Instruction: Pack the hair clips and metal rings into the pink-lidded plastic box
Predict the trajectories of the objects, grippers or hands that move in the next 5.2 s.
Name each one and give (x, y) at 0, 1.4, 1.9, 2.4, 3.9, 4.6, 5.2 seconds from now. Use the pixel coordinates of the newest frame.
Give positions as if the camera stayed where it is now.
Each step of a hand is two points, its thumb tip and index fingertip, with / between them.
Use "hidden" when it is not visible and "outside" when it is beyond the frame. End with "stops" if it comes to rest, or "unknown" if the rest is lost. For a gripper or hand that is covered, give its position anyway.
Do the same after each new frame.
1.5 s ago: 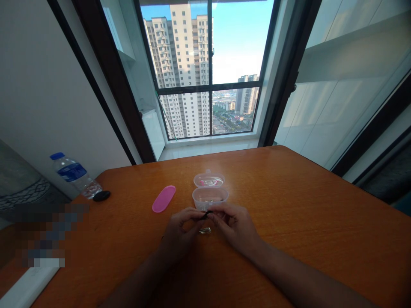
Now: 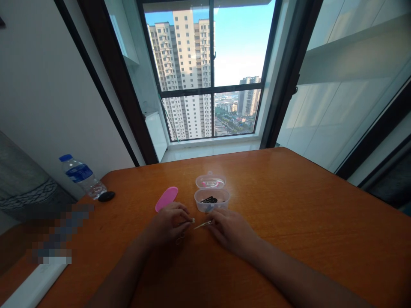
silver hair clip: (193, 221) (198, 209) (200, 214) (202, 216) hidden hidden hidden
silver hair clip: (205, 224) (213, 212) (215, 210) (209, 217) hidden hidden hidden
left hand: (190, 224)/(190, 223) (203, 216)/(199, 208) (203, 216)/(202, 206) (204, 220)/(202, 209) (188, 206)/(186, 199) (173, 202)/(173, 196) (169, 200)/(161, 191)
right hand: (211, 226)/(207, 224) (213, 212)/(209, 206) (214, 210)/(211, 198) (210, 216)/(206, 206) (223, 196)/(222, 192) (226, 193)/(221, 188) (227, 195)/(226, 187)

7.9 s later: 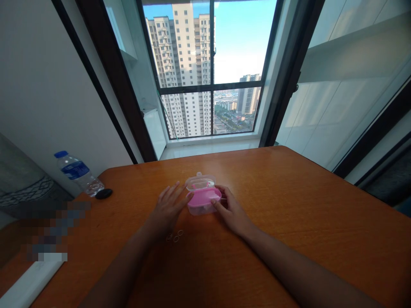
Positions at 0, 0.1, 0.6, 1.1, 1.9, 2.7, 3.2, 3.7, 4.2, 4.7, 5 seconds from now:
left hand: (176, 208)/(192, 196) (173, 209)/(181, 204) (169, 237)/(167, 234) (173, 227)/(170, 230) (172, 227)/(166, 228) (177, 226)/(175, 229) (172, 217)/(177, 218) (172, 219)/(170, 222) (171, 211)/(173, 214) (175, 228)/(174, 233) (174, 231)/(174, 236)
right hand: (214, 199)/(214, 188) (215, 198)/(215, 188) (220, 192)/(221, 186) stops

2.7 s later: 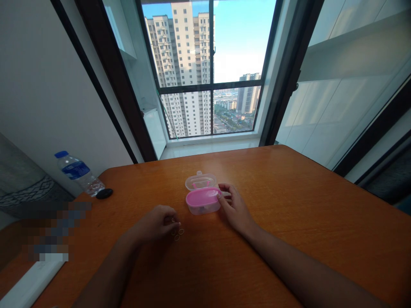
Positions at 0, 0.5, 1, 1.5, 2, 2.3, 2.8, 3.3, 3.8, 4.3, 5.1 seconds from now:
small metal ring: hidden hidden hidden (173, 232) (173, 232) (175, 232) (187, 223) (202, 216) (202, 216) (197, 211) (203, 219)
left hand: (178, 225)/(176, 228) (173, 216)/(178, 217) (173, 218)/(171, 221) (172, 210)/(173, 213) (175, 226)/(174, 232) (175, 230)/(174, 235) (187, 221)/(186, 222) (204, 218)/(197, 218) (201, 216)/(199, 215) (196, 210)/(194, 209) (204, 223)/(199, 221)
right hand: (219, 194)/(219, 187) (220, 194)/(219, 188) (219, 195)/(219, 188) (219, 195)/(219, 188) (220, 194)/(219, 187) (220, 194)/(220, 187) (220, 202)/(218, 192) (206, 223)/(203, 218) (209, 222)/(204, 216) (211, 214)/(214, 210) (207, 223)/(204, 218)

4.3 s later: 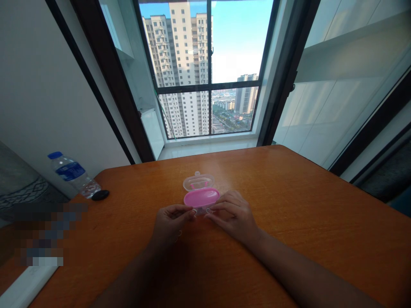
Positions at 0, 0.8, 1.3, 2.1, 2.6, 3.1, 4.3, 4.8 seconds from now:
small metal ring: (195, 212) (201, 221) (214, 196) stops
small metal ring: (181, 222) (181, 222) (181, 222) (181, 222) (181, 222) (181, 224) (197, 233) (199, 228)
left hand: (194, 212)/(192, 210) (202, 225)/(197, 223) (189, 213)/(191, 212) (190, 211)/(194, 205) (177, 206)/(179, 205) (183, 221)/(179, 224) (198, 232)/(195, 233) (200, 230)/(195, 228)
right hand: (209, 215)/(212, 211) (205, 224)/(202, 219) (216, 197)/(217, 195) (214, 192)/(215, 189) (220, 196)/(214, 192) (201, 254)/(191, 254) (199, 244)/(205, 232) (200, 235)/(198, 224)

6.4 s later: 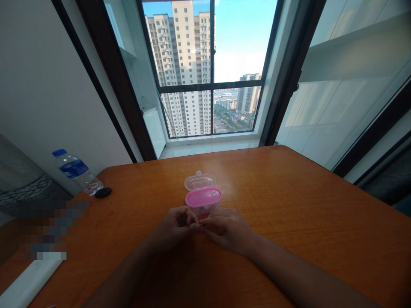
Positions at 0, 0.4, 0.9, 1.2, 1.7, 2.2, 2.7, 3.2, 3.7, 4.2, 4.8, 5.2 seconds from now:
small metal ring: (200, 224) (197, 220) (200, 223) (199, 221) (200, 221) (203, 222) (214, 197) (212, 198) hidden hidden hidden hidden
left hand: (200, 227)/(187, 226) (197, 220)/(188, 219) (199, 224)/(189, 221) (199, 225)/(189, 222) (199, 226)/(189, 222) (198, 226)/(191, 221) (191, 209)/(191, 196) stops
right hand: (205, 230)/(199, 228) (206, 223)/(210, 218) (204, 227)/(200, 220) (205, 228)/(196, 220) (203, 230)/(198, 220) (207, 227)/(205, 222) (217, 197)/(219, 199) (215, 200)/(218, 201) (222, 203)/(215, 199) (221, 208)/(211, 199) (220, 210)/(210, 202) (222, 208)/(213, 202)

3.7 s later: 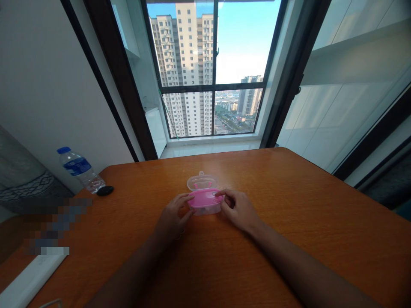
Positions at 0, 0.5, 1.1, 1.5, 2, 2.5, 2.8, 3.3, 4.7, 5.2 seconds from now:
small metal ring: hidden hidden hidden hidden hidden hidden (182, 231) hidden (199, 240) (203, 232)
left hand: (193, 210)/(195, 197) (193, 210)/(195, 197) (193, 210)/(195, 198) (192, 209)/(195, 198) (193, 210)/(194, 198) (193, 210)/(194, 197) (188, 207)/(187, 196) (183, 231)/(180, 233) (199, 241)/(196, 240) (205, 236)/(193, 226)
right hand: (224, 203)/(217, 199) (223, 208)/(213, 199) (222, 210)/(212, 202) (224, 208)/(215, 202) (222, 209)/(213, 203) (223, 206)/(216, 197) (224, 209)/(217, 203) (222, 233)/(212, 235) (210, 243)/(206, 232) (208, 240)/(204, 234)

